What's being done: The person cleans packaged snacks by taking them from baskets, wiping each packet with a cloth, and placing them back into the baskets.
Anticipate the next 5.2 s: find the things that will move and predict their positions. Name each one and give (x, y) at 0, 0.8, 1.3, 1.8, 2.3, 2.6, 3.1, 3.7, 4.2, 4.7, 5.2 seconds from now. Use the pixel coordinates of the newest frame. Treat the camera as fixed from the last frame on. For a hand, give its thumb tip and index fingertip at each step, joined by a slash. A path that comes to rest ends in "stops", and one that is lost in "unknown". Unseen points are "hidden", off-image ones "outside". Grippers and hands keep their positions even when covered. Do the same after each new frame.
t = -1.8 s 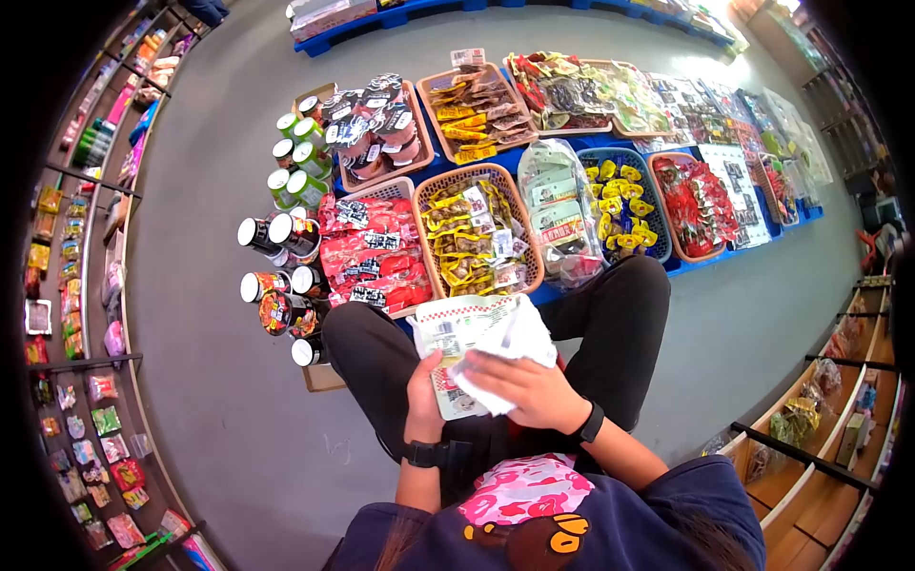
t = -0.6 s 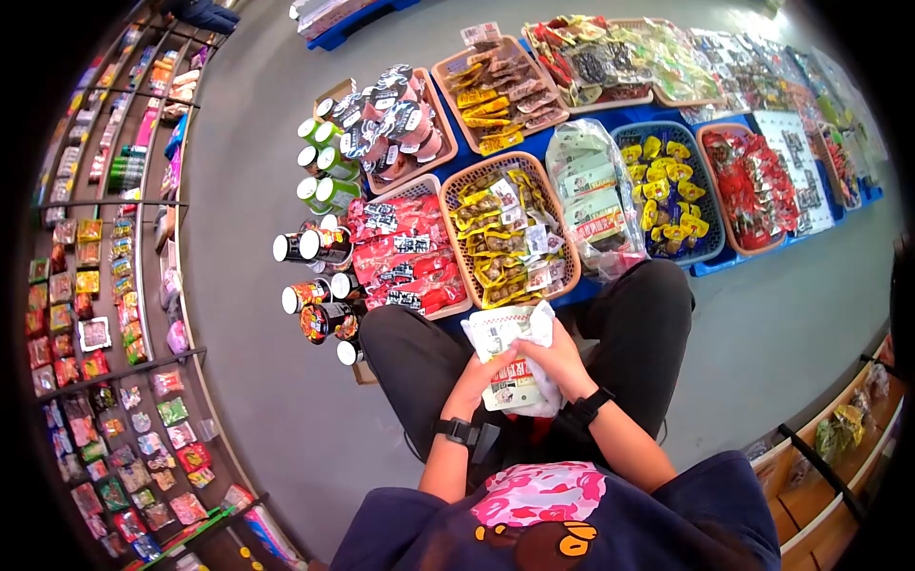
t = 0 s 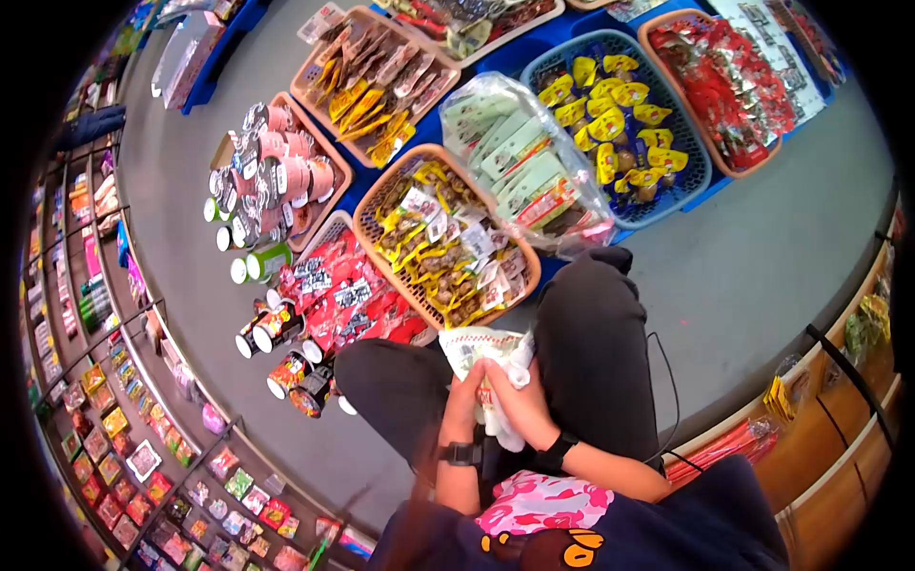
white cloth: (515, 393) (529, 434) (495, 445) (478, 433) (470, 421) (460, 416) (463, 409) (459, 415) (456, 410) (479, 395) (483, 390)
white snack packet with red label: (483, 368) (482, 407) (445, 419) (516, 314) (534, 203) (531, 195) (562, 185) (553, 196) stops
left hand: (477, 349)/(484, 337) (447, 385)/(477, 362) (427, 401)/(450, 377) (453, 409)/(481, 411) (452, 407)/(477, 402) (445, 406)/(468, 401) (452, 404)/(473, 399) (429, 399)/(445, 390) (410, 461)/(408, 448) (444, 434)/(438, 426) (414, 411)/(421, 406)
right hand: (491, 356)/(504, 338) (536, 405)/(529, 388) (490, 442)/(483, 418) (519, 313)/(536, 301) (527, 179)/(533, 180) (513, 173)/(506, 168) (545, 179)/(544, 171) (450, 382)/(445, 365) (483, 383)/(489, 374) (475, 390)/(492, 386) (475, 383)/(492, 379)

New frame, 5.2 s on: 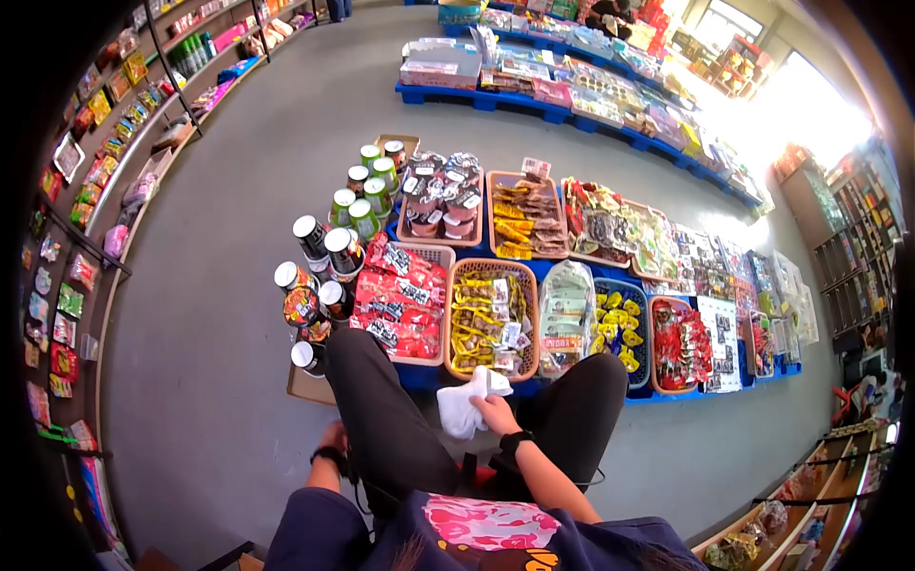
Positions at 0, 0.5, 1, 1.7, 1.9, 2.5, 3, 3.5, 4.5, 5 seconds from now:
white cloth: (465, 404) (469, 394) (472, 379) (494, 345) (508, 350) (489, 304) (476, 254) (474, 260) (417, 362) (447, 385)
clear and orange-yellow dried meat packet: (529, 250) (529, 250) (529, 250) (529, 250) (529, 250) (529, 250) (520, 244) (546, 198) (460, 400) (515, 384)
left hand: (339, 409)/(347, 411) (281, 314)/(271, 279) (316, 346)/(333, 320) (515, 363)/(512, 340) (522, 332)/(525, 322) (484, 305)/(494, 304) (451, 259)/(463, 251) (451, 242)/(471, 242) (467, 407)/(466, 375) (467, 377)/(474, 380)
right hand: (470, 391)/(474, 402) (473, 386)/(478, 398) (478, 378)/(484, 391) (503, 347)/(508, 365) (521, 320)/(521, 329) (524, 251)/(529, 236) (526, 229)/(524, 229) (564, 210)/(558, 208) (486, 406)/(484, 379) (504, 390)/(515, 379)

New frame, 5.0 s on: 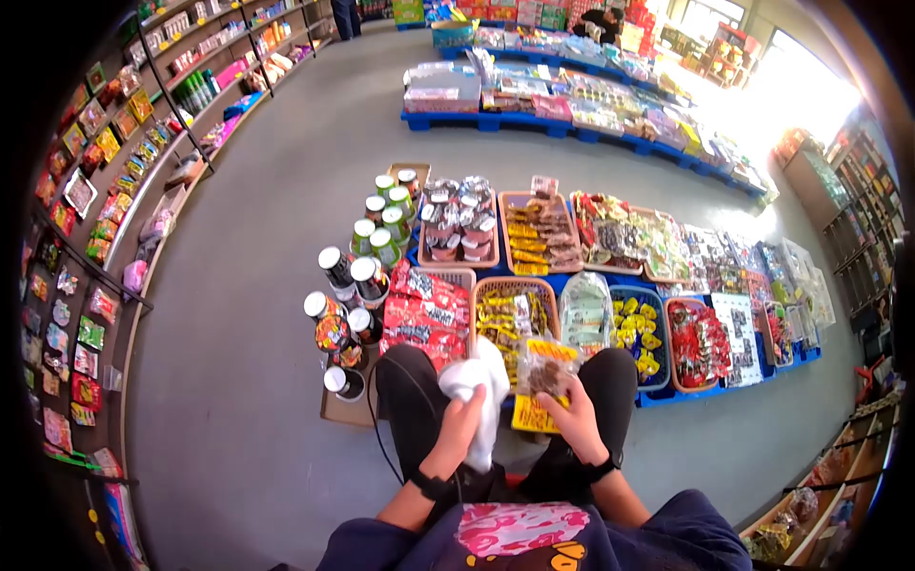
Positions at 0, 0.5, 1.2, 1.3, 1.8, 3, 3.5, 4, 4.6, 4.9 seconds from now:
white cloth: (480, 393) (502, 390) (477, 288) (477, 281) (483, 276) (326, 257) (412, 274) (443, 336) stops
clear and orange-yellow dried meat packet: (543, 385) (535, 375) (547, 255) (548, 248) (545, 255) stops
left hand: (499, 384)/(505, 387) (482, 374)/(493, 373) (470, 280)/(475, 287) (467, 269)/(475, 276) (471, 271)/(477, 276) (285, 238)/(297, 228) (363, 280)/(378, 253) (411, 318)/(423, 304) stops
right hand: (534, 393)/(544, 382) (529, 380)/(540, 372) (549, 247)/(548, 250) (549, 246)/(548, 248) (535, 242)/(537, 248) (427, 387)/(410, 372) (462, 441)/(427, 428) (683, 271)/(677, 257) (642, 375)/(636, 375) (505, 353)/(501, 345)

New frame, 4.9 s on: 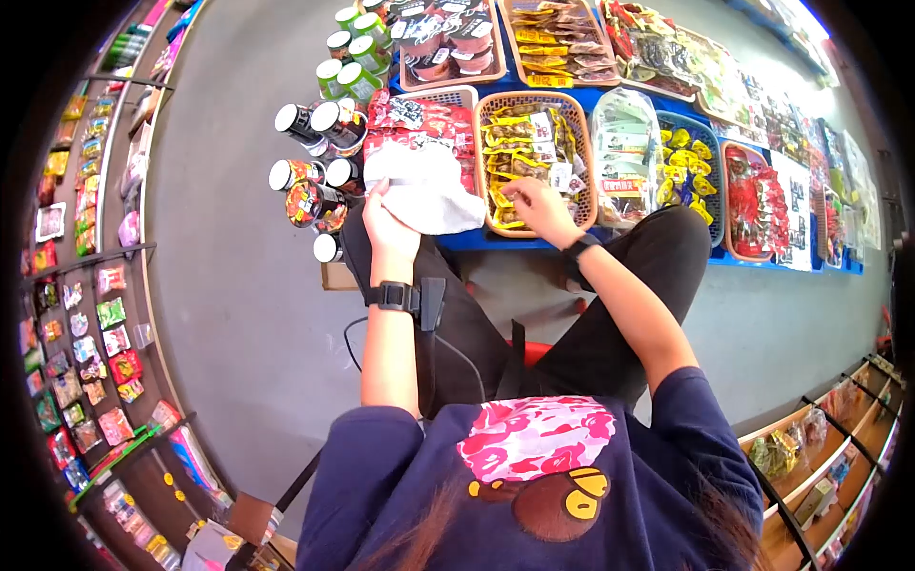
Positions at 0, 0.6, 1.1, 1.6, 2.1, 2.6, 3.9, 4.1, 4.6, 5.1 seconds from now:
white cloth: (426, 190) (429, 176) (447, 202) (495, 218) (535, 284) (523, 300) (517, 274) (508, 279) (491, 234) (479, 222)
yellow-edged snack packet: hidden (529, 174) (534, 173) (589, 235) (566, 254) (552, 265) (559, 266) (551, 264) (534, 265) (545, 259)
left hand: (386, 177)/(398, 160) (395, 173)/(408, 164) (406, 179)/(423, 169) (511, 205)/(495, 184) (559, 223)/(556, 208) (537, 218)/(540, 214) (537, 215)/(544, 219) (525, 208)/(526, 213) (495, 198)/(495, 193) (519, 221)/(511, 193)
right hand: (523, 201)/(516, 191) (533, 197)/(519, 174) (537, 181)/(546, 159) (582, 224)/(579, 217) (569, 231)/(561, 233) (544, 228)/(541, 229) (548, 219)/(538, 226) (557, 212)/(546, 216) (533, 218)/(520, 221) (544, 216)/(530, 218)

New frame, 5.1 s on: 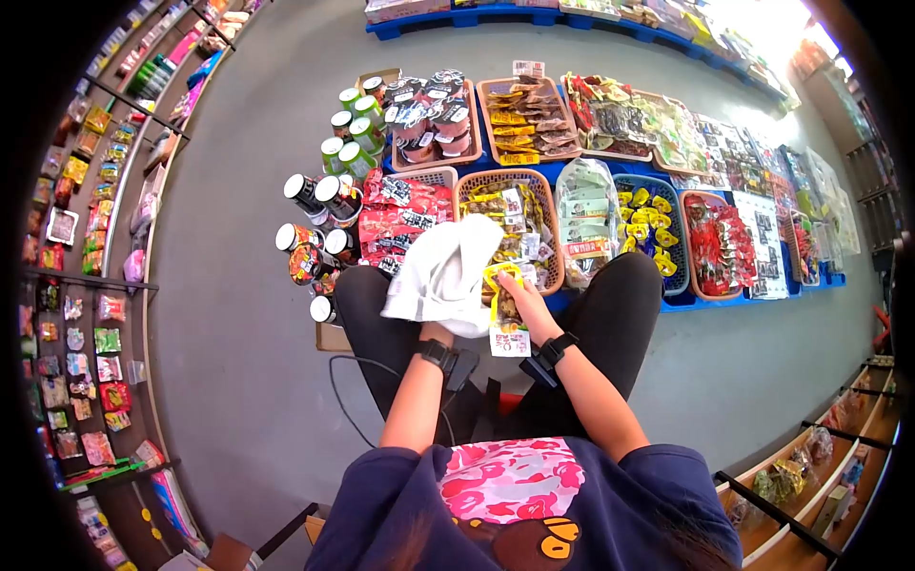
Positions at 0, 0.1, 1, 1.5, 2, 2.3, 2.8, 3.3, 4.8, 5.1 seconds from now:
white cloth: (446, 274) (463, 285) (464, 290) (475, 283) (452, 290) (454, 284) (467, 293) (466, 292) (493, 314) (494, 312)
yellow-edged snack packet: (506, 308) (510, 307) (496, 295) (487, 313) (477, 293) (477, 291) (486, 311) (490, 290) (498, 284) (502, 287)
left hand: (479, 272)/(472, 250) (504, 271)/(498, 249) (477, 273)/(490, 264) (467, 263)/(476, 256) (452, 262)/(457, 260) (453, 263)/(462, 258) (475, 274)/(480, 263) (477, 275)/(481, 265) (501, 284)/(494, 265) (504, 287)/(498, 269)
right hand: (503, 270)/(493, 275) (505, 271)/(496, 276) (506, 266)/(501, 261) (499, 280)/(507, 249) (502, 280)/(497, 275) (491, 283)/(487, 293) (478, 301)/(483, 317) (491, 278)/(502, 298) (502, 270)/(494, 270) (505, 269)/(498, 269)

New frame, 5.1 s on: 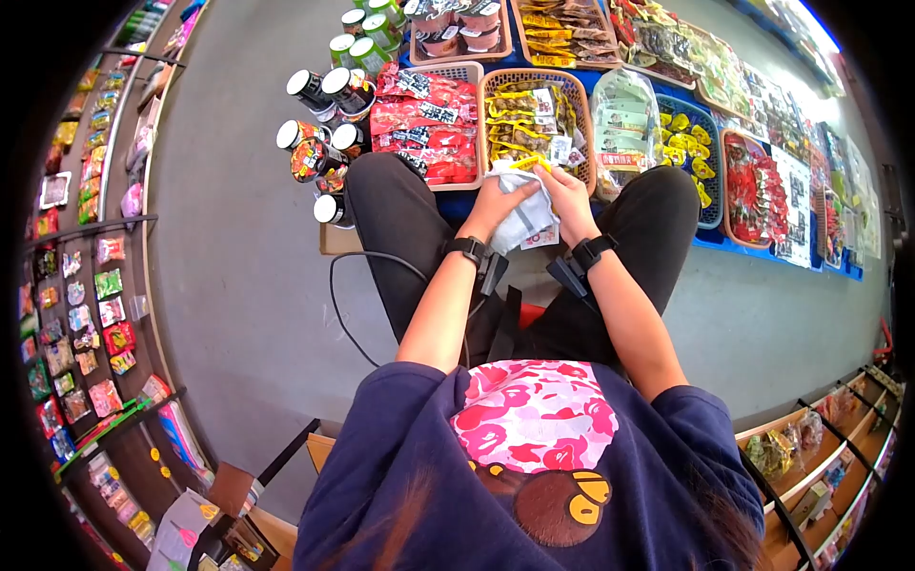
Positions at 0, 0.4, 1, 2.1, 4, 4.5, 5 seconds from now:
white cloth: (523, 211) (529, 221) (531, 221) (519, 185) (482, 194) (512, 191) (496, 200)
yellow-edged snack packet: (535, 186) (528, 177) (532, 184) (537, 145) hidden hidden hidden
yellow-edged snack packet: hidden hidden hidden hidden (510, 178) (547, 174) (541, 197)
left hand: (537, 184)/(531, 165) (546, 198)/(545, 184) (547, 210)/(542, 199) (531, 177)/(522, 196) (490, 175)/(494, 164) (509, 175)/(521, 171) (521, 172)/(522, 168)
right hand: (540, 166)/(531, 165) (543, 165)/(532, 162) (534, 175)/(533, 179) (566, 135)/(576, 123) (547, 186)/(542, 186) (540, 189)/(545, 186) (538, 188)/(538, 196)

